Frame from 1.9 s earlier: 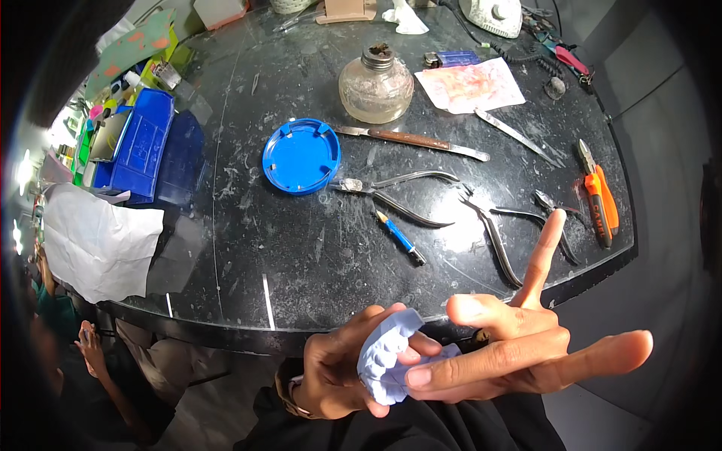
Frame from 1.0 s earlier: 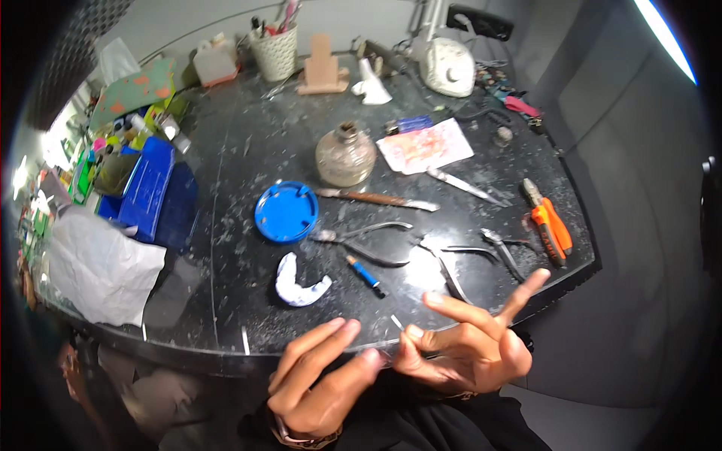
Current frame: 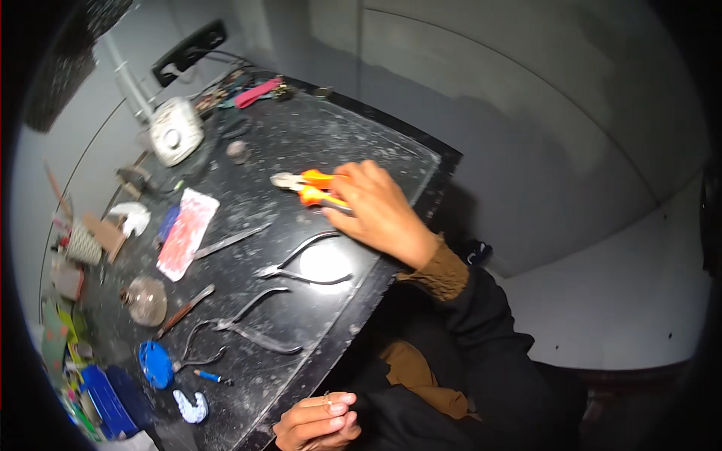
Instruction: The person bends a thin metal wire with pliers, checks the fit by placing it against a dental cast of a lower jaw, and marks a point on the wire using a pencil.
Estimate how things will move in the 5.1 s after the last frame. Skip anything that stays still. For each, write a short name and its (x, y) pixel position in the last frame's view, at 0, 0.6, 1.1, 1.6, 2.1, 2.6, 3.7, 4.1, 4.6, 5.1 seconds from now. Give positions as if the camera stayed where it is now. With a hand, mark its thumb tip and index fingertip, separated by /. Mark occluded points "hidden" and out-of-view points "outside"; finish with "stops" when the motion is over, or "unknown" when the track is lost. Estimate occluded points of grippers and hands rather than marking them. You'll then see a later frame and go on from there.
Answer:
thin bent metal wire: (328, 399) (475, 256) (483, 250) (468, 262) (453, 274) (297, 410) (300, 448) (304, 447) outside outside
orange-handled wire cutters: (316, 188) (464, 278) (476, 280) (474, 301) (461, 296) (332, 190) (283, 216) stops
small dark steel pliers: (287, 266) (287, 266) (287, 266) (287, 266) (287, 266) (287, 266) (278, 444) (278, 449) outside outside
left hand: (355, 416)/(340, 417) (469, 266)/(465, 263) (482, 269)/(476, 271) (481, 290)/(478, 290) (444, 296)/(442, 296) (299, 424)/(287, 425) (292, 449)/outside outside outside outside
right hand: (331, 212)/(337, 188) (437, 305)/(451, 271) (453, 293)/(466, 270) (438, 299)/(446, 285) (430, 292)/(442, 279) (346, 203)/(369, 187) (281, 448)/(270, 425) outside/(268, 427) (288, 450)/(278, 425) (285, 446)/(282, 419)

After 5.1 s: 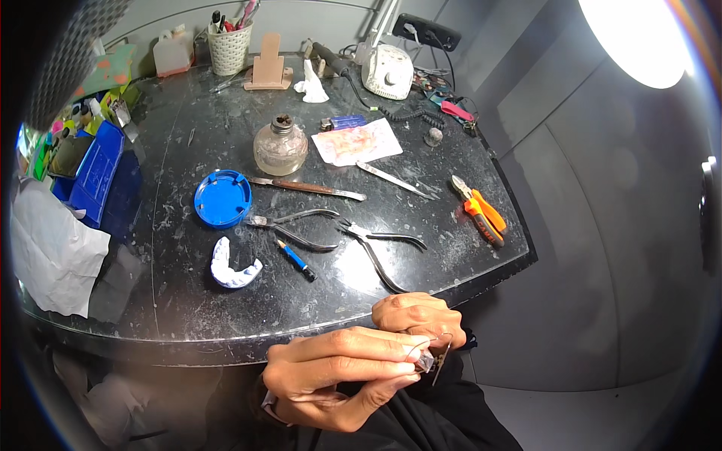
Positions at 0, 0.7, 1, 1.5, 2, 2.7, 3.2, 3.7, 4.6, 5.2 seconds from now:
pale blue dental cast: (228, 272) (228, 272) (228, 272) (228, 272) (228, 272) (228, 272) (228, 272) (228, 272) (228, 272) (253, 291)
thin bent metal wire: (442, 356) (373, 326) (384, 339) (453, 335) (470, 349) (483, 388) (472, 388) (397, 338) (353, 301) (316, 321)
orange-handled wire cutters: (477, 207) (477, 207) (475, 205) (474, 343) (461, 349) (453, 383) (448, 378) (490, 244) (448, 225) (448, 225)
small dark steel pliers: (425, 357) (387, 265) stops
left hand: (410, 373)/(406, 367) (335, 342)/(340, 336) (349, 347)/(351, 339) (414, 343)/(435, 342) (432, 347)/(462, 341) (446, 397)/(459, 389) (421, 384)/(451, 378) (376, 350)/(369, 348) (330, 337)/(331, 309) (283, 311)/(241, 261)
right hand: (415, 353)/(403, 332) (411, 275)/(417, 265) (475, 217)/(487, 208) (454, 366)/(459, 339) (451, 368)/(455, 351) (428, 387)/(429, 364) (424, 382)/(426, 363) (486, 259)/(503, 256) (350, 317)/(362, 299) (321, 349)/(357, 304)

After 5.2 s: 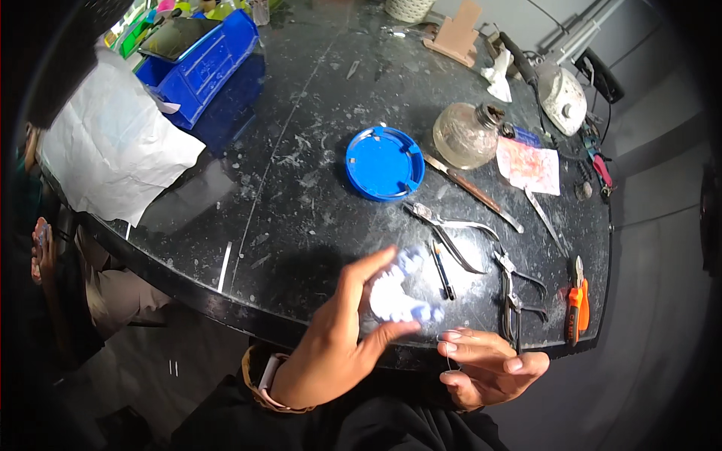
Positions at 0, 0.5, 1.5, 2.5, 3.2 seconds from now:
pale blue dental cast: (391, 295) (425, 311) (424, 313) (423, 342) (440, 376)
thin bent metal wire: (447, 354) (441, 346) (427, 325) (435, 350) (445, 377)
left hand: (413, 328)/(391, 255) (404, 327)/(417, 273) (412, 353)/(414, 281) (419, 361)/(443, 324) (419, 378)/(453, 367)
right hand: (432, 379)/(504, 359) (415, 365)/(442, 354) (415, 367)/(540, 336) (467, 375)/(594, 310) (458, 379)/(578, 280)

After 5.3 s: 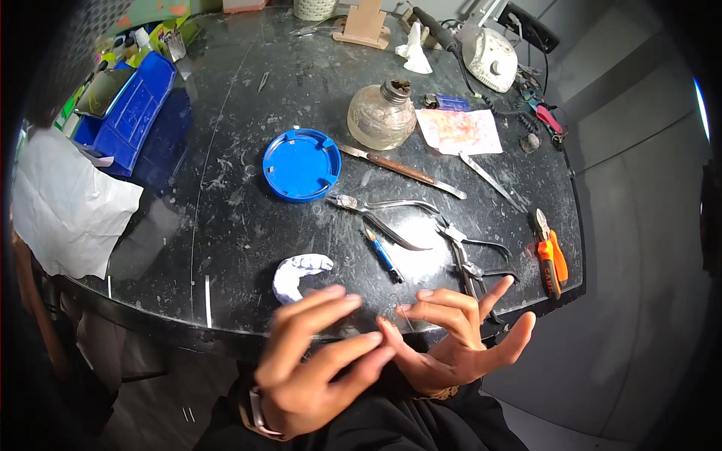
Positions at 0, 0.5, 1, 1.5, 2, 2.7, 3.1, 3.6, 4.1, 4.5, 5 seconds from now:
thin bent metal wire: (406, 319) (384, 327) (364, 342) (360, 348) (396, 365) (438, 384) (433, 384) (434, 383) (422, 363) (413, 350) (407, 343)
small dark steel pliers: (479, 276) (479, 276) (490, 276) (531, 241) (506, 220) stops
silver pointed steel pliers: (460, 240) (460, 240) (460, 240) (460, 240) (468, 258) (439, 360) (437, 361) (436, 362) (445, 350) (456, 291) (460, 287)
left hand: (361, 330)/(354, 309) (388, 351)/(382, 340) (359, 350)/(337, 347) (349, 361)/(338, 355) (361, 373)/(363, 368) (383, 380)/(394, 385) (372, 375)/(389, 384) (376, 375)/(390, 383) (387, 374)/(392, 367) (378, 362)/(382, 359) (349, 360)/(316, 296)
right hand: (383, 321)/(513, 299) (386, 351)/(432, 335) (491, 293)/(499, 288) (526, 259)/(533, 253) (475, 279)/(487, 267) (441, 364)/(460, 347) (442, 367)/(461, 347) (437, 371)/(465, 347) (460, 346)/(473, 339) (468, 308)/(477, 293) (415, 351)/(426, 336)

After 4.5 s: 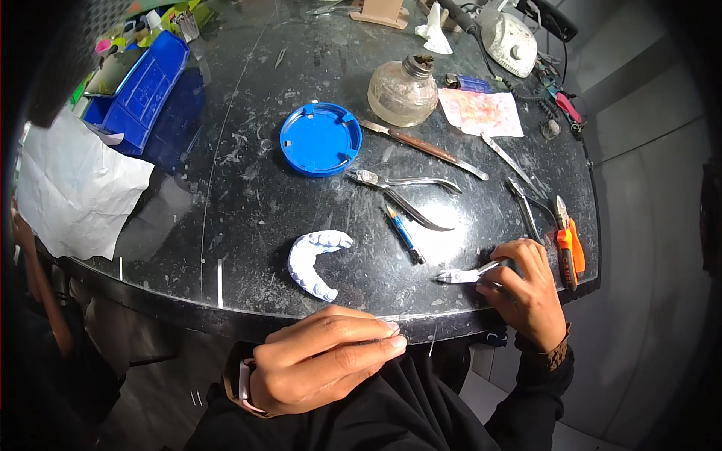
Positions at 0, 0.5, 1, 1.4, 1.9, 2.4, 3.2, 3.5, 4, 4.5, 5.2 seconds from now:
pale blue dental cast: (306, 257) (306, 257) (370, 322) (411, 347) (419, 363) (429, 337) (418, 307) (428, 327) (446, 354) (444, 355) (438, 325)
thin bent metal wire: (431, 336) (424, 328) (424, 378) (408, 339) (419, 357) (434, 354) (418, 327) (433, 343) (438, 359) (444, 361) (428, 349)
left hand: (392, 348)/(398, 345) (361, 345)/(327, 274) (401, 395)/(386, 290) (382, 346)/(408, 303) (384, 370)/(424, 334) (398, 374)/(423, 307) (395, 355)/(402, 273) (403, 363)/(425, 295) (406, 384)/(441, 358) (408, 378)/(443, 353) (387, 383)/(422, 285)
right hand: (485, 293)/(496, 277) (432, 336)/(445, 320) (422, 371)/(439, 355) (433, 351)/(430, 335) (439, 368)/(443, 358) (446, 384)/(461, 376) (395, 360)/(413, 348) (428, 376)/(499, 339) (449, 355)/(518, 282) (446, 367)/(526, 287) (388, 379)/(537, 374)

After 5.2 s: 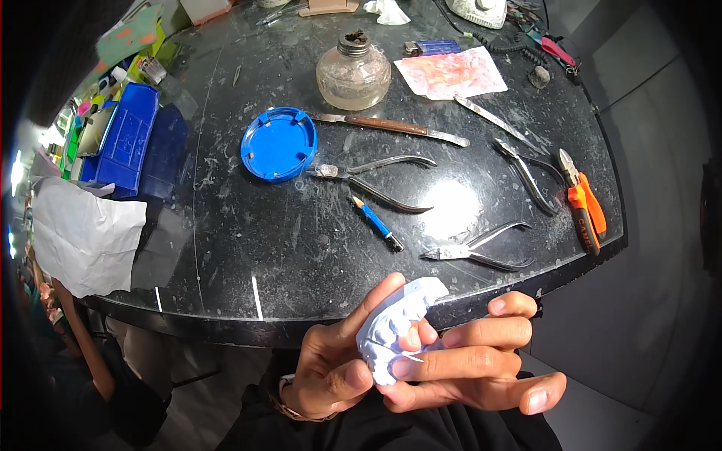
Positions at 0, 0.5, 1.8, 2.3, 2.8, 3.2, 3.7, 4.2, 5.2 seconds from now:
pale blue dental cast: (388, 326) (382, 324) (395, 362) (420, 370) (399, 369) (401, 354) (401, 354) (393, 364) (391, 366)
thin bent metal wire: (389, 350) (384, 347) (406, 366) (407, 385) (405, 379) (403, 375) (401, 370) (390, 377) (389, 382)
left hand: (339, 386)/(388, 278) (339, 380)/(384, 273) (366, 383)/(417, 313) (381, 385)/(429, 360) (377, 388)/(421, 375) (392, 391)/(401, 344) (396, 390)/(384, 367) (388, 401)/(369, 380) (382, 400)/(369, 382)
right hand: (365, 379)/(514, 386) (352, 372)/(573, 343) (436, 387)/(577, 250) (415, 384)/(528, 202) (429, 382)/(521, 335) (418, 374)/(480, 346) (411, 369)/(608, 374) (402, 391)/(457, 336) (396, 392)/(418, 361)

